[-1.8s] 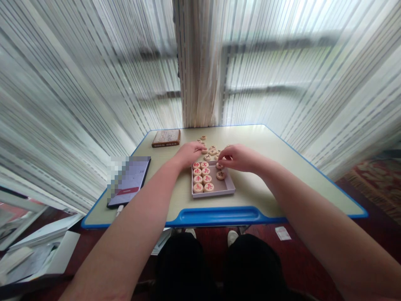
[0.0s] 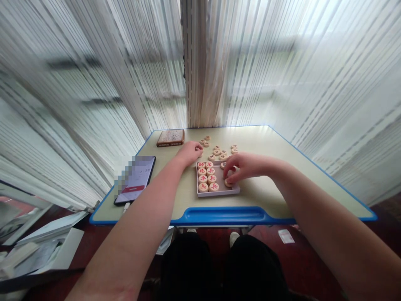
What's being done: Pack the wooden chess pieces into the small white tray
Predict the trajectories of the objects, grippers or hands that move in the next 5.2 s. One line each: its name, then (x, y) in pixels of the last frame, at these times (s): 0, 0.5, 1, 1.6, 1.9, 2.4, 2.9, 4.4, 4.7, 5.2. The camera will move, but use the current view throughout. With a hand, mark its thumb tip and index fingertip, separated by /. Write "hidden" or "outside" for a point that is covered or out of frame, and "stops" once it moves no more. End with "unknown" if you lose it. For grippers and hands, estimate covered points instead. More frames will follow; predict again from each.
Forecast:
round wooden chess piece: (229, 182) (229, 181) (228, 155) (224, 165) (224, 165) (224, 165) hidden (226, 164) stops
round wooden chess piece: hidden (196, 147) (209, 143) (203, 141) (203, 141) (203, 142) (204, 141) (215, 149) (216, 151) (219, 147)
left hand: (202, 151)/(203, 151) (196, 150)/(197, 148) (210, 139)/(210, 143) (202, 136)/(203, 140) (203, 137)/(203, 142) (203, 138)/(204, 142) (204, 138)/(204, 142) (218, 143)/(215, 147) (221, 143)/(216, 149) (218, 147)/(219, 146)
right hand: (228, 182)/(225, 178) (227, 184)/(227, 182) (230, 157)/(229, 154) (226, 167)/(225, 164) (224, 166)/(222, 165) (225, 165)/(222, 164) (219, 166)/(218, 161) (220, 152)/(217, 144) (219, 154)/(219, 149) (224, 151)/(222, 146)

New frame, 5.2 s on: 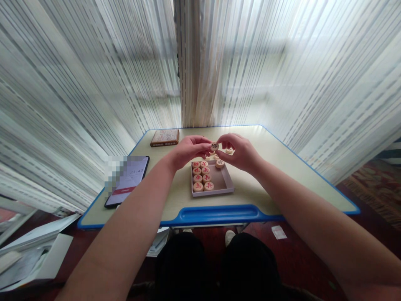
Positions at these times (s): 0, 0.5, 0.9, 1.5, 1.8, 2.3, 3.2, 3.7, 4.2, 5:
round wooden chess piece: (214, 146) (222, 160) (221, 171) stops
left hand: (213, 146)/(214, 145) (222, 163)/(226, 162) (221, 168)/(220, 170) (222, 172)/(218, 175) (220, 169)/(222, 172) (215, 166)/(216, 168) (213, 166)/(214, 169) (213, 165)/(215, 169) (213, 165)/(215, 168) (214, 163)/(216, 165)
right hand: (218, 150)/(217, 145) (231, 140)/(226, 142) (230, 144)/(226, 146) (229, 144)/(225, 146) (229, 145)/(225, 147) (225, 174)/(224, 170) (224, 173)/(225, 172) (223, 165)/(221, 163) (223, 164)/(219, 163) (227, 159)/(222, 159)

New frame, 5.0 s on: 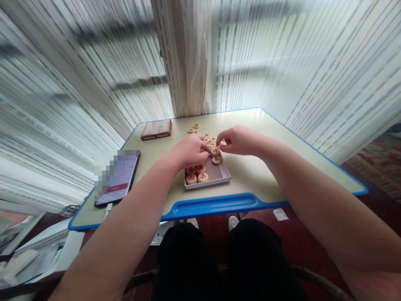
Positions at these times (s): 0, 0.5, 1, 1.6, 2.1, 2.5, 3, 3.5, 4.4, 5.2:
left hand: (207, 152)/(211, 155) (207, 154)/(212, 155) (208, 153)/(212, 154) (208, 153)/(213, 154) (202, 142)/(206, 143) (198, 138)/(203, 139) (200, 137)/(204, 140) (201, 140)/(204, 144) (203, 145)/(205, 144) (210, 150)/(208, 150)
right hand: (222, 147)/(217, 147) (218, 153)/(215, 151) (218, 153)/(215, 151) (218, 153)/(214, 151) (227, 133)/(223, 135) (223, 135)/(215, 136) (219, 138)/(214, 139) (219, 140)/(215, 140) (219, 139)/(214, 140) (226, 132)/(220, 131)

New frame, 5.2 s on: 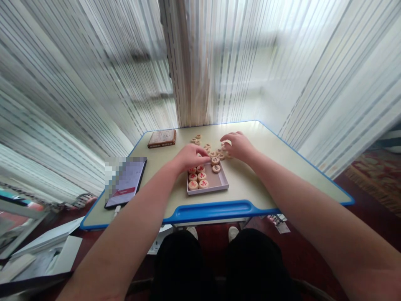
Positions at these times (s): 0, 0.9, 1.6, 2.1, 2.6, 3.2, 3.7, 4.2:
small white tray: (207, 177) (209, 175) (207, 172) (208, 173) (207, 171) (201, 171) stops
left hand: (210, 159)/(208, 159) (206, 155)/(208, 156) (207, 154)/(209, 154) (209, 154)/(209, 155) (188, 147)/(186, 154) (185, 149)/(182, 156) (197, 145)/(196, 153) (196, 145)/(194, 152)
right hand: (226, 143)/(220, 141) (222, 146)/(220, 146) (221, 145)/(218, 146) (221, 148)/(217, 147) (223, 165)/(232, 170) (217, 160)/(221, 166) (219, 147)/(217, 145) (222, 144)/(216, 143)

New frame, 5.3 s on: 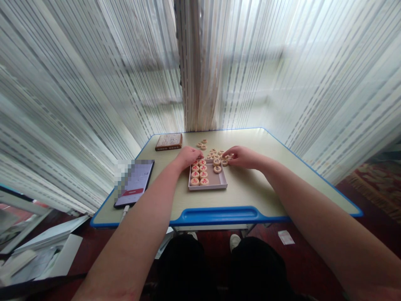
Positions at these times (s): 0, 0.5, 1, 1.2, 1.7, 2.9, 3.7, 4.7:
round wooden chess piece: hidden (198, 155) (198, 156) (198, 156) hidden (214, 159) (216, 166) (218, 167)
left hand: (201, 153)/(203, 158) (192, 154)/(199, 151) (193, 151)/(200, 154) (194, 152)/(200, 154) (191, 151)/(193, 151) (219, 164)/(219, 156) (219, 169)/(214, 168) (219, 168)/(219, 170)
right hand: (230, 162)/(223, 156) (225, 159)/(220, 157) (223, 157)/(219, 156) (223, 157)/(219, 156) (224, 156)/(219, 156) (231, 148)/(226, 149) stops

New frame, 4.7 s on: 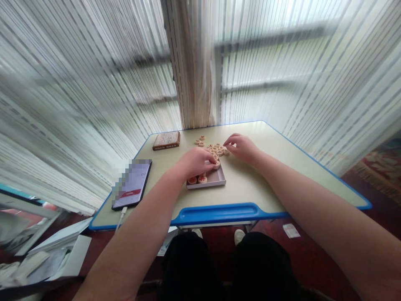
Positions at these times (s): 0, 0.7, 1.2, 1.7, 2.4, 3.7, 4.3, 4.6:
round wooden chess piece: hidden hidden (202, 137) (202, 137) (205, 134) (214, 173) stops
left hand: (217, 165)/(218, 167) (216, 161)/(215, 163) (192, 143)/(195, 142) (197, 143)/(202, 143) (199, 143)/(203, 148) (204, 145)/(205, 147) (199, 143)/(201, 146) (200, 143)/(201, 147)
right hand: (228, 145)/(222, 147) (227, 145)/(223, 147) (222, 151)/(218, 150) (218, 141)/(209, 140) (205, 136)/(203, 134) (216, 174)/(214, 176) stops

